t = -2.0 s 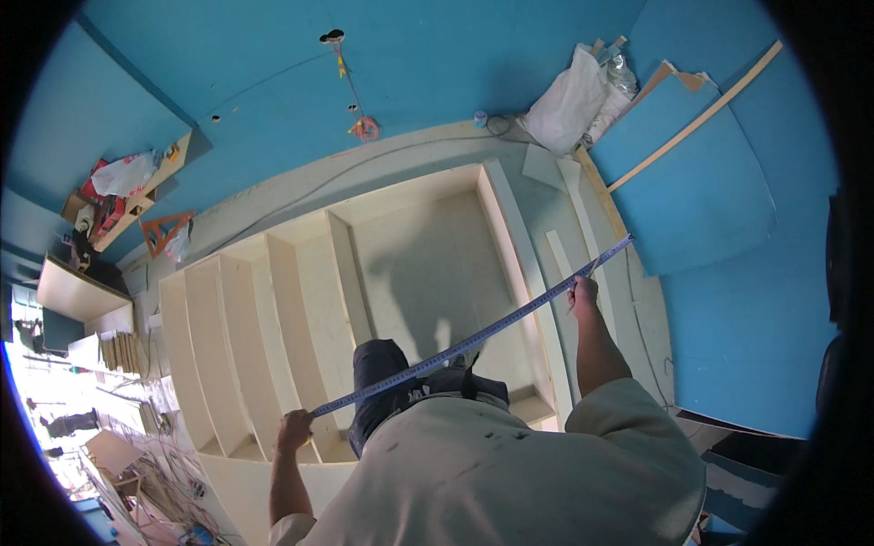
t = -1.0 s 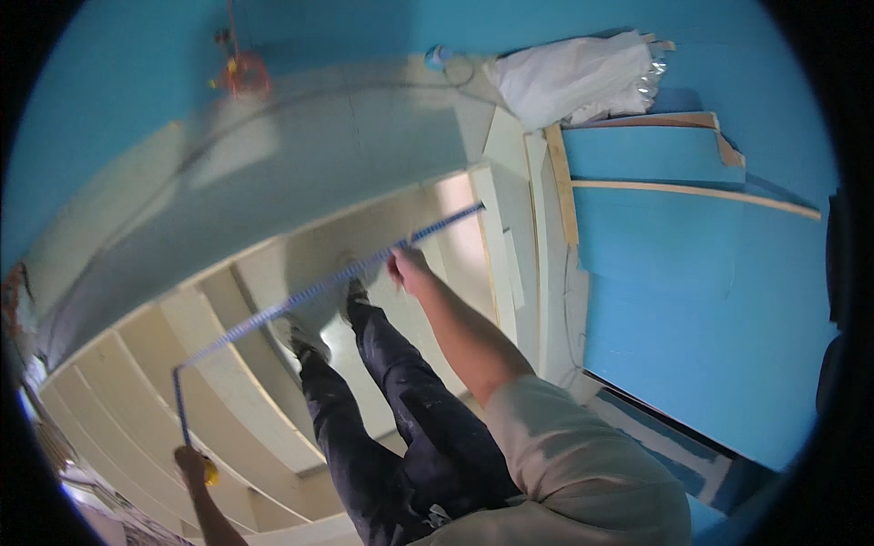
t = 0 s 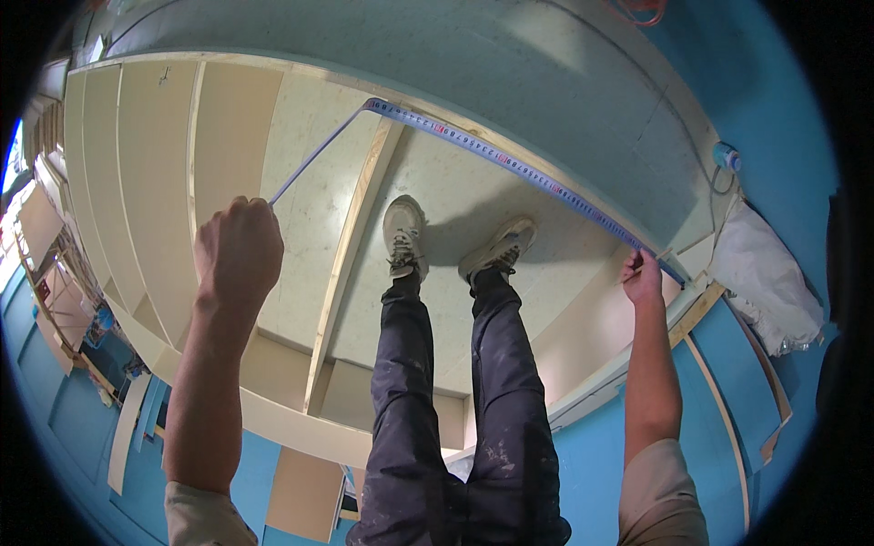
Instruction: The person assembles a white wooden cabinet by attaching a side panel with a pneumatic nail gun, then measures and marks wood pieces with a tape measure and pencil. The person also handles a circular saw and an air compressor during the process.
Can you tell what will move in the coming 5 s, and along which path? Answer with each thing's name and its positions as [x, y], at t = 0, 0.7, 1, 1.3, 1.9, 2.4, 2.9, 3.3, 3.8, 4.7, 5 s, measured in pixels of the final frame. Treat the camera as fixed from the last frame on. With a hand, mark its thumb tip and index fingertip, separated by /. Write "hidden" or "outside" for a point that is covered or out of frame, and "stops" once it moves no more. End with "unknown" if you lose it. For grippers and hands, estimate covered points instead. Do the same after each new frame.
yellow tape measure: [249, 239] [378, 468] [355, 480] [444, 488] [553, 465] [408, 539] [332, 518] [291, 516] [231, 496] [180, 418] [138, 409]
wooden pencil: hidden hidden [478, 368] [708, 87] [306, 522] [288, 514] [277, 509] [261, 504] [215, 477] [143, 390] [127, 359]
left hand: [256, 222]/[254, 233] [393, 449]/[392, 438] [329, 470]/[332, 461] [427, 487]/[435, 479] [538, 467]/[544, 456] [393, 534]/[400, 531] [321, 513]/[324, 508] [284, 514]/[286, 509] [225, 493]/[225, 487] [176, 414]/[180, 414] [132, 404]/[135, 402]
right hand: [642, 247]/[636, 249] [613, 388]/[597, 404] [482, 406]/[493, 404] [703, 155]/[700, 169] [318, 525]/[326, 521] [292, 436]/[301, 438] [287, 519]/[291, 512] [268, 511]/[269, 507] [220, 483]/[221, 479] [149, 398]/[153, 399] [131, 365]/[134, 366]

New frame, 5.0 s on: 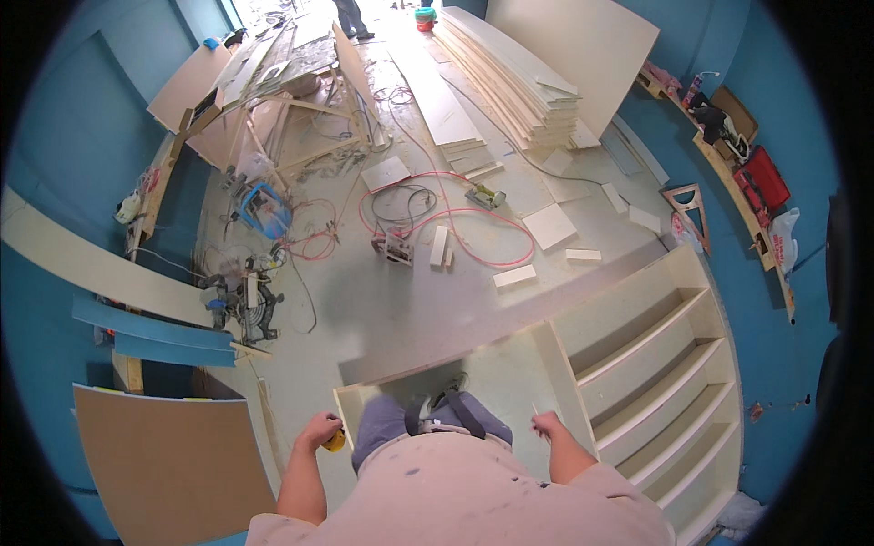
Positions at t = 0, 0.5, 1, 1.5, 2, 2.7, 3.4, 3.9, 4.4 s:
yellow tape measure: [333, 440] [330, 421] [326, 250] [340, 175] [355, 119] hidden hidden hidden [520, 146]
wooden pencil: [535, 411] [505, 312] [518, 256] [490, 158] [468, 96] hidden hidden hidden [417, 210]
left hand: [338, 424]/[337, 426] [347, 405]/[344, 405] [336, 238]/[334, 244] [331, 248]/[326, 257] [364, 113]/[362, 118] [384, 94]/[384, 98] [389, 92]/[387, 95] [431, 101]/[429, 102] [519, 157]/[515, 152]
right hand: [528, 421]/[529, 426] [504, 324]/[502, 330] [514, 260]/[518, 258] [492, 238]/[491, 241] [464, 101]/[464, 106] [428, 116]/[428, 123] [407, 119]/[400, 124] [433, 169]/[429, 174] [415, 200]/[413, 201]

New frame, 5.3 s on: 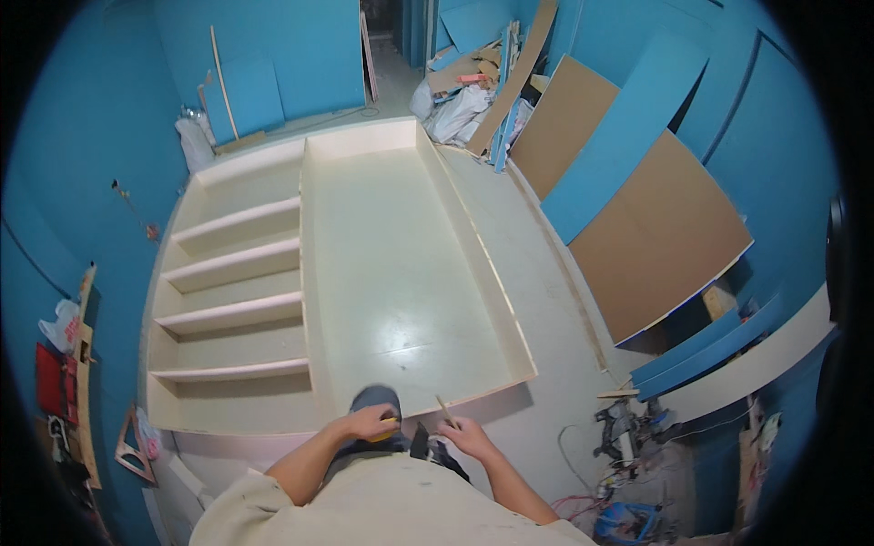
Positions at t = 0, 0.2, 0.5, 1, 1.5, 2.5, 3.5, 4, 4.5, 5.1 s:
yellow tape measure: [384, 430] [446, 408] [459, 357] [368, 290] [333, 291] [304, 168] [292, 109] [320, 79] [320, 100] [301, 94]
wooden pencil: [444, 409] [462, 387] [472, 339] [559, 239] [479, 179] [392, 125] [279, 109] hidden hidden [288, 101]
left hand: [396, 428]/[391, 422] [452, 410]/[454, 391] [463, 364]/[466, 357] [373, 282]/[376, 286] [339, 277]/[339, 285] [302, 165]/[301, 167] [282, 113]/[285, 113] [232, 134]/[235, 132] [295, 105]/[293, 112] [276, 97]/[279, 101]
right hand: [441, 429]/[443, 432] [456, 404]/[453, 407] [471, 356]/[471, 367] [550, 245]/[551, 254] [461, 202]/[462, 206] [394, 130]/[396, 132] [282, 107]/[280, 114] [328, 96]/[327, 97] [310, 103]/[315, 105] [293, 98]/[296, 101]

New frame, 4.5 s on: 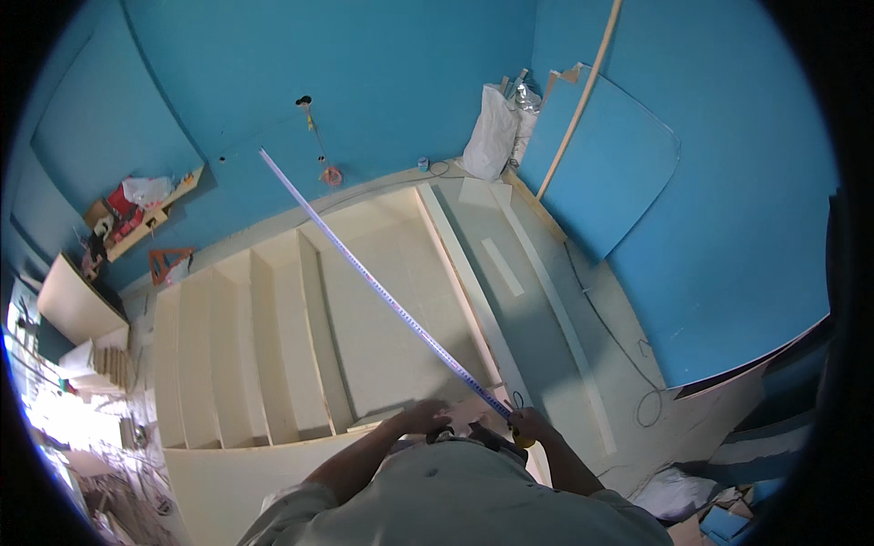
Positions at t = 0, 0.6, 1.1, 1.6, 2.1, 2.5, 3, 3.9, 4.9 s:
yellow tape measure: [523, 437] [482, 420] [536, 427] [530, 456] [510, 453] [503, 446] [504, 441] stops
wooden pencil: hidden [461, 387] [517, 402] hidden hidden hidden [509, 430] stops
left hand: [448, 414]/[443, 406] [428, 367]/[433, 374] [440, 340]/[445, 348] [380, 468]/[379, 467] [437, 498]/[417, 494] [436, 486]/[418, 481] stops
right hand: [507, 419]/[511, 426] [463, 403]/[462, 410] [516, 414]/[518, 417] [523, 447]/[525, 449] [509, 439]/[509, 445] [503, 432]/[502, 438] [505, 429]/[503, 435] stops

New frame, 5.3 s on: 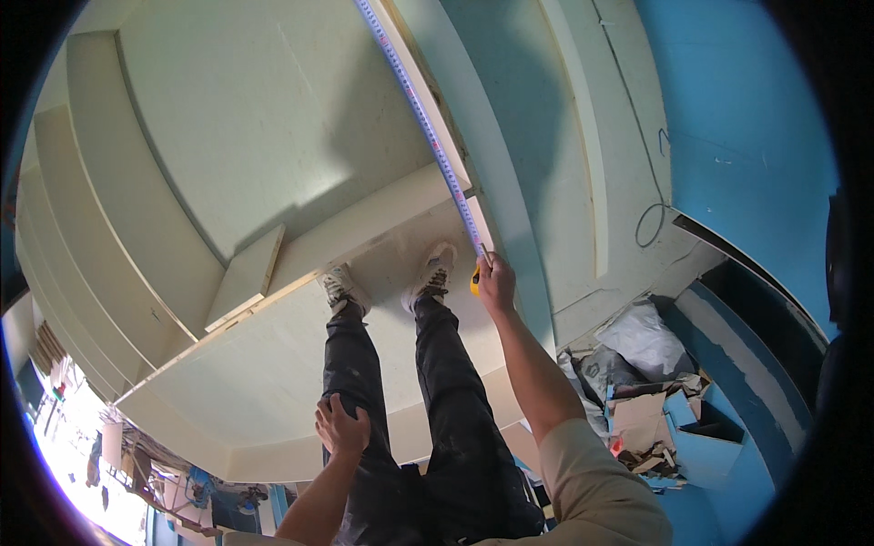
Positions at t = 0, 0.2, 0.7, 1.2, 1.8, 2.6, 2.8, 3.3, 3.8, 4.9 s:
yellow tape measure: [477, 280] [477, 281] [476, 279] [477, 277] [495, 326] [421, 299] [272, 396] [155, 410] [138, 465] [144, 520]
wooden pencil: [486, 255] [487, 256] [487, 256] [487, 254] hidden hidden hidden hidden [134, 465] [121, 494]
left hand: [357, 412]/[335, 398] [358, 413]/[335, 398] [359, 413]/[336, 398] [355, 412]/[334, 397] [358, 419]/[338, 403] [332, 488]/[334, 477] [359, 493]/[366, 487] [292, 502]/[296, 495] [275, 488]/[280, 486] [143, 523]/[140, 516]
right hand: [481, 257]/[484, 262] [482, 257]/[485, 261] [483, 255]/[485, 260] [482, 255]/[485, 258] [495, 295]/[499, 300] [360, 285]/[368, 284] [228, 386]/[238, 381] [150, 409]/[153, 406] [140, 468]/[142, 464] [125, 497]/[127, 495]

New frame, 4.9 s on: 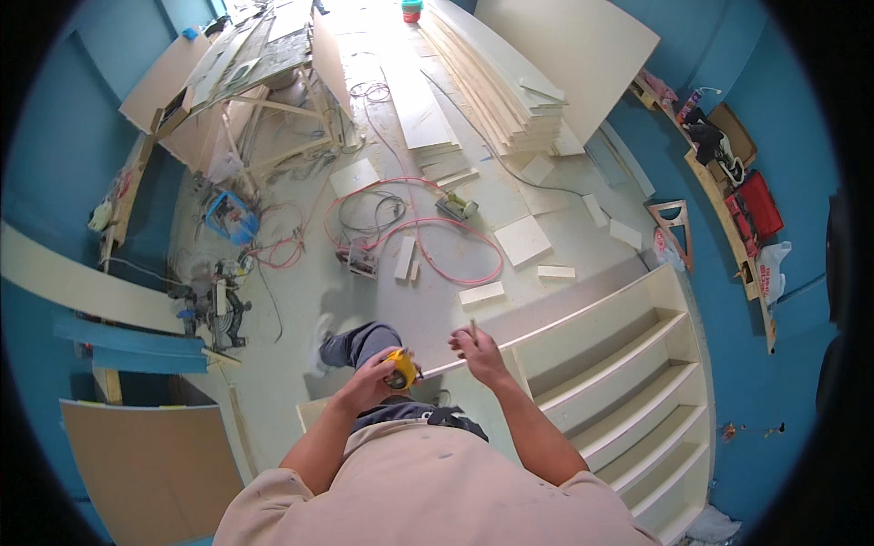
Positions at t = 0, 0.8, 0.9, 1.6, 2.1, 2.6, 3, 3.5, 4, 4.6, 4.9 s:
yellow tape measure: [400, 370] [357, 214] [356, 216] [339, 106] [340, 108] [308, 79] [386, 116] [392, 113] hidden hidden hidden
wooden pencil: [474, 332] [504, 234] [500, 220] [449, 129] [389, 137] [342, 104] [443, 172] [459, 171] [455, 187] [463, 165] hidden
wide brownish wood offcut: [444, 169] [444, 169] [444, 169] [444, 169] [444, 169] [444, 169] [444, 169] [454, 170] [503, 155] stops
narrow white wood strip: [456, 177] [456, 177] [456, 177] [456, 177] [456, 177] [456, 177] [456, 177] [456, 177] [456, 177] [458, 158] [442, 130]
left hand: [393, 361]/[408, 358] [351, 201]/[363, 209] [349, 202]/[362, 210] [345, 104]/[346, 111] [347, 105]/[347, 112] [311, 80]/[308, 84] [385, 115]/[385, 118] stops
right hand: [463, 336]/[456, 342] [494, 242]/[494, 250] [491, 228]/[491, 237] [444, 134]/[442, 138] [381, 133]/[388, 144] [335, 98]/[337, 105] [435, 171]/[439, 177] [456, 166]/[454, 172] [448, 188]/[456, 193] [459, 164]/[457, 168] [441, 144]/[448, 144]

